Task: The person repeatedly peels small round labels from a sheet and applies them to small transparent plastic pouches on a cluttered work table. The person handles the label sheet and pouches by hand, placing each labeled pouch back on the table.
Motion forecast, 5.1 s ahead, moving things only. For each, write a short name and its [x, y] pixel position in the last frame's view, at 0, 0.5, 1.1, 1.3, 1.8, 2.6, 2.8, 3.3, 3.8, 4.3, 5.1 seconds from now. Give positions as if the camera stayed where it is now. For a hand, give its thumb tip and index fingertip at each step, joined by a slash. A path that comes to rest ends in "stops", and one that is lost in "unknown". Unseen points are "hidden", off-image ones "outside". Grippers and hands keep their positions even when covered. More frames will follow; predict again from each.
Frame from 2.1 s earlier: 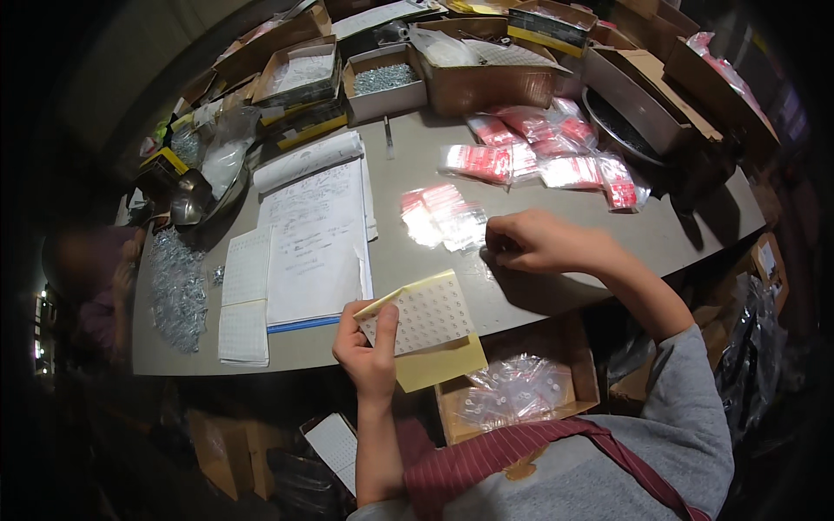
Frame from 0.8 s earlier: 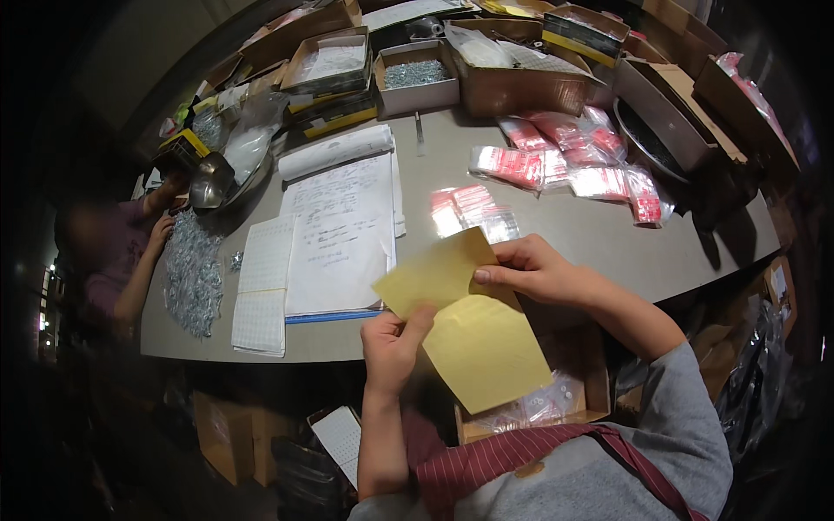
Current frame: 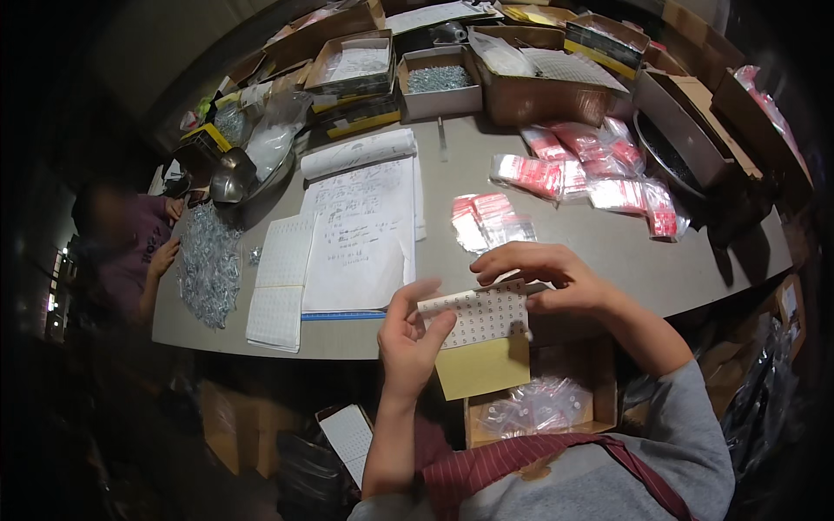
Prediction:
label sheet with yellow backing: [478, 336] [483, 349] [486, 360] [482, 346] [483, 346] [475, 341] [477, 339] [481, 349] [479, 357] [480, 348] [480, 347]
small clear plastic pouch: [512, 232] [512, 232] [512, 232] [512, 232] [532, 271] [559, 319] [559, 319] hidden hidden hidden hidden
small clear plastic pouch: hidden hidden hidden hidden [505, 242] [520, 259] [533, 263] hidden hidden hidden hidden
small clear plastic pouch: hidden hidden hidden hidden hidden hidden [511, 241] [514, 272] [514, 269] [507, 267] hidden
left hand: [453, 317]/[437, 284] [453, 313]/[453, 308] [456, 308]/[451, 309] [450, 306]/[446, 308] [447, 307]/[446, 310] [438, 304]/[438, 303] [439, 303]/[438, 297] [446, 310]/[442, 309] [444, 308]/[437, 316] stops
right hand: [525, 306]/[489, 278] [494, 310]/[487, 299] [493, 325]/[476, 301] [511, 302]/[498, 284] [564, 285]/[562, 275] [544, 267]/[546, 254] [550, 260]/[555, 246] [536, 299]/[539, 284] [497, 323]/[494, 309] [527, 273]/[527, 259] [556, 284]/[556, 275]

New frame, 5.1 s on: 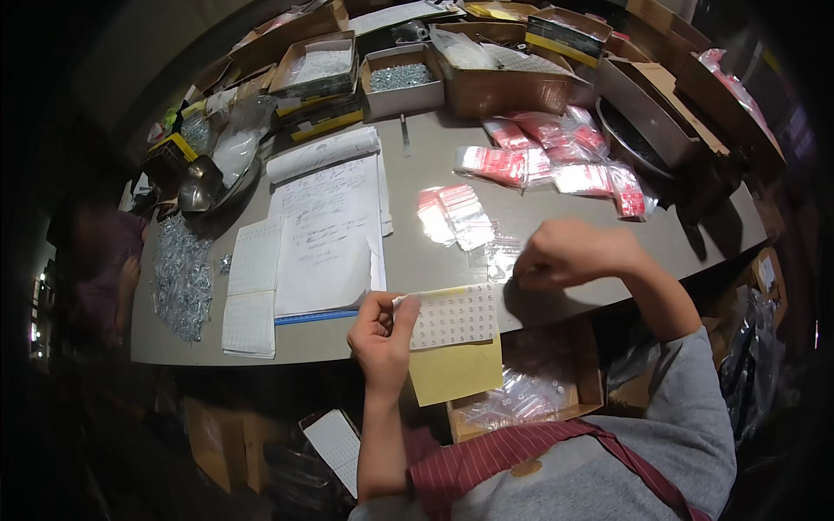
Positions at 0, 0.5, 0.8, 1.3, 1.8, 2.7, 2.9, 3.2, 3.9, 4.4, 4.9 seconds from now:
label sheet with yellow backing: [453, 339] [451, 334] [452, 337] [456, 345] [457, 337] [455, 339] [458, 339] [456, 337] [445, 356] [426, 338] [451, 352]
small clear plastic pouch: [500, 258] [493, 257] [484, 254] hidden hidden hidden hidden hidden hidden hidden hidden
small clear plastic pouch: hidden hidden hidden hidden hidden [488, 233] [488, 233] [514, 245] [510, 248] [490, 257] [489, 266]
left hand: [409, 303]/[403, 307] [405, 301]/[401, 303] [406, 303]/[401, 304] [417, 302]/[413, 304] [415, 299]/[408, 305] [412, 302]/[406, 305] [412, 303]/[407, 305] [411, 303]/[406, 305] [401, 299]/[411, 297] [476, 251]/[479, 260] [474, 268]/[472, 267]
right hand: [524, 270]/[523, 261] [509, 257]/[511, 237] [500, 290]/[506, 264] [480, 298]/[463, 282] [486, 269]/[486, 257] [517, 284]/[528, 255] [544, 307]/[557, 281] [534, 246]/[530, 237] [523, 249]/[532, 238] [504, 235]/[506, 243] [506, 233]/[513, 243]

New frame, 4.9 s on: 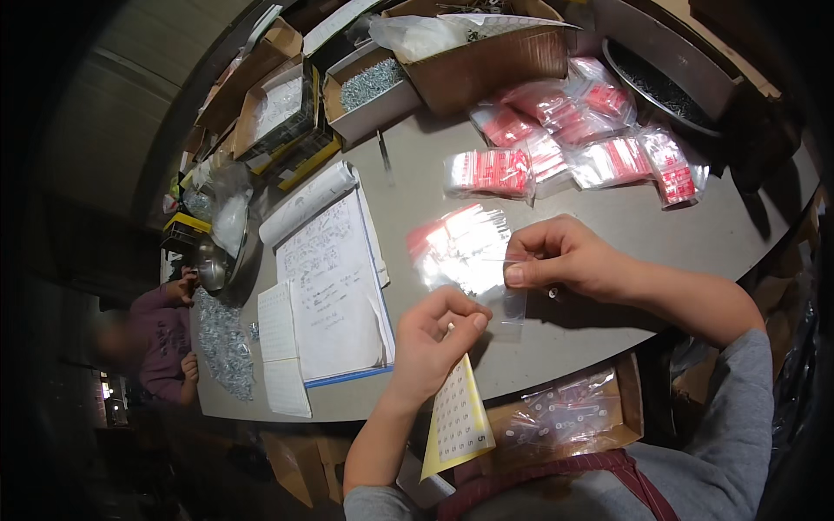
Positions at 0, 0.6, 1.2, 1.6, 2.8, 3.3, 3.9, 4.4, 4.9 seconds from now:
label sheet with yellow backing: [457, 419] [453, 420] [443, 420] [429, 410] [443, 430] [434, 431] [434, 417] [386, 428] [431, 451]
small clear plastic pouch: [502, 307] [501, 309] [501, 306] [540, 299] [505, 303] [510, 302] [553, 327] [560, 310] hidden
left hand: [480, 319]/[479, 316] [477, 325]/[474, 317] [476, 324]/[472, 318] [463, 300]/[495, 322] [488, 327]/[488, 321] [490, 329]/[490, 327] [464, 305]/[465, 312] [395, 302]/[409, 303] [417, 371]/[416, 333]
right hand: [508, 277]/[523, 283] [508, 275]/[521, 286] [516, 276]/[523, 282] [542, 273]/[518, 274] [511, 289]/[523, 302] [526, 306]/[551, 306] [553, 293]/[553, 276] [567, 308]/[577, 278] [575, 394]/[575, 370]

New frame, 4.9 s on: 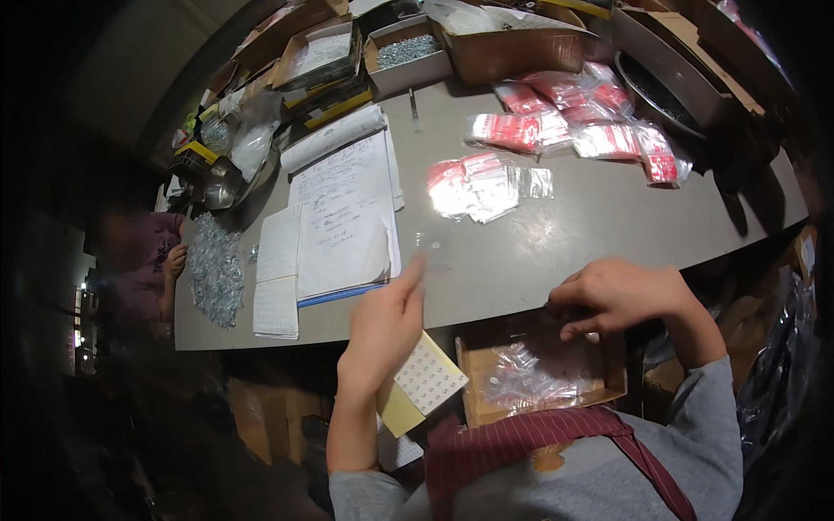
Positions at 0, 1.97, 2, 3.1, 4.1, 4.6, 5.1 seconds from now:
label sheet with yellow backing: [420, 382] [521, 322] [523, 323] [515, 317] [492, 345] [493, 329] [489, 333]
small clear plastic pouch: [533, 184] [533, 184] [533, 184] [534, 244] hidden hidden hidden
small clear plastic pouch: hidden hidden hidden hidden [532, 188] [546, 201] [557, 246]
left hand: [419, 293]/[422, 259] [482, 278]/[485, 287] [485, 280]/[487, 289] [469, 270]/[472, 278] [424, 292]/[441, 302] [424, 285]/[443, 300] [417, 287]/[437, 301]
right hand: [568, 328]/[567, 309] [523, 272]/[511, 252] [521, 275]/[512, 258] [567, 223]/[558, 207] [546, 234]/[550, 203] [563, 210]/[558, 196] [564, 259]/[577, 208]

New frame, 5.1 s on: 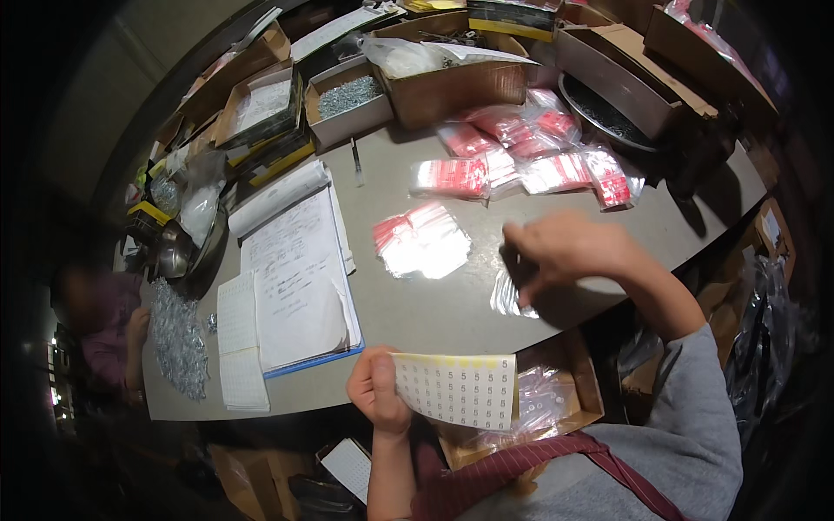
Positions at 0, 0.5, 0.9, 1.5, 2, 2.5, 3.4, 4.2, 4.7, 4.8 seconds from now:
label sheet with yellow backing: [456, 389] [464, 392] [478, 376] [475, 368] [473, 375] [487, 374] [472, 399] [467, 404] [478, 359] [475, 367]
small clear plastic pouch: hidden [477, 226] [506, 249] [506, 249] [506, 249] [501, 244] [521, 337] hidden hidden hidden
small clear plastic pouch: hidden hidden hidden hidden hidden hidden [488, 244] [507, 290] stops
left hand: [377, 356]/[399, 365] [390, 357]/[407, 366] [425, 346]/[428, 348] [435, 337]/[441, 329] [432, 337]/[440, 332] [427, 342]/[436, 340] [404, 356]/[417, 354] [405, 358]/[416, 354] [433, 346]/[431, 337] [442, 350]/[438, 338]
right hand: [521, 301]/[528, 248] [499, 279]/[487, 244] [544, 308]/[528, 280] [473, 340]/[450, 314] [465, 346]/[450, 329] [513, 250]/[521, 233] [510, 307]/[506, 242] [543, 352]/[520, 326] [510, 343]/[499, 311] [517, 342]/[493, 318]

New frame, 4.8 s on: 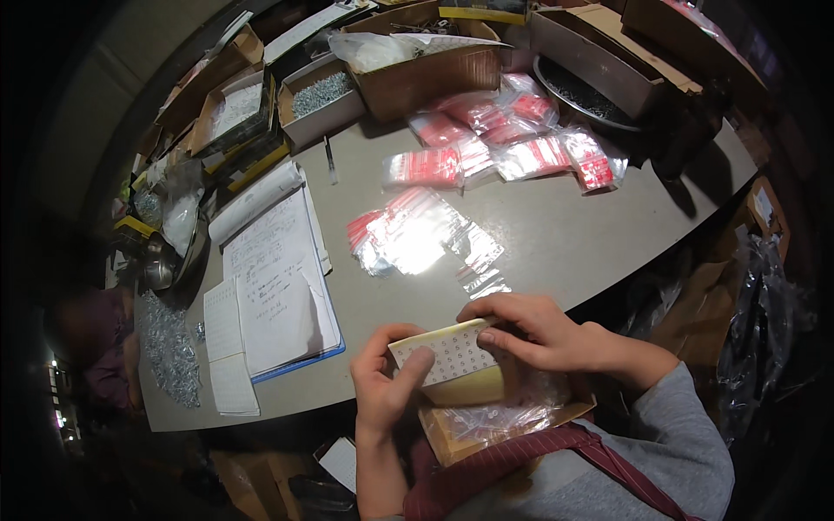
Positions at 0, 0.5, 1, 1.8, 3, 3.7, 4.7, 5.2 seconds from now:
label sheet with yellow backing: [456, 362] [459, 370] [440, 379] [458, 383] [442, 388] [447, 388] [468, 378] [472, 365]
small clear plastic pouch: [478, 246] [468, 215] [422, 264] [436, 265] [453, 274] [447, 274] [441, 274] [436, 274]
left hand: [421, 347]/[417, 335] [408, 347]/[422, 328] [433, 271]/[434, 265] [440, 280]/[435, 272] [445, 304]/[443, 303] [433, 299]/[434, 297] [439, 289]/[435, 279] [437, 288]/[432, 281]
right hand: [498, 335]/[472, 312] [470, 227]/[479, 211] [435, 252]/[438, 249] [439, 237]/[444, 243] [456, 258]/[423, 240] [448, 247]/[459, 250] [464, 291]/[472, 270] [455, 273]/[460, 260]

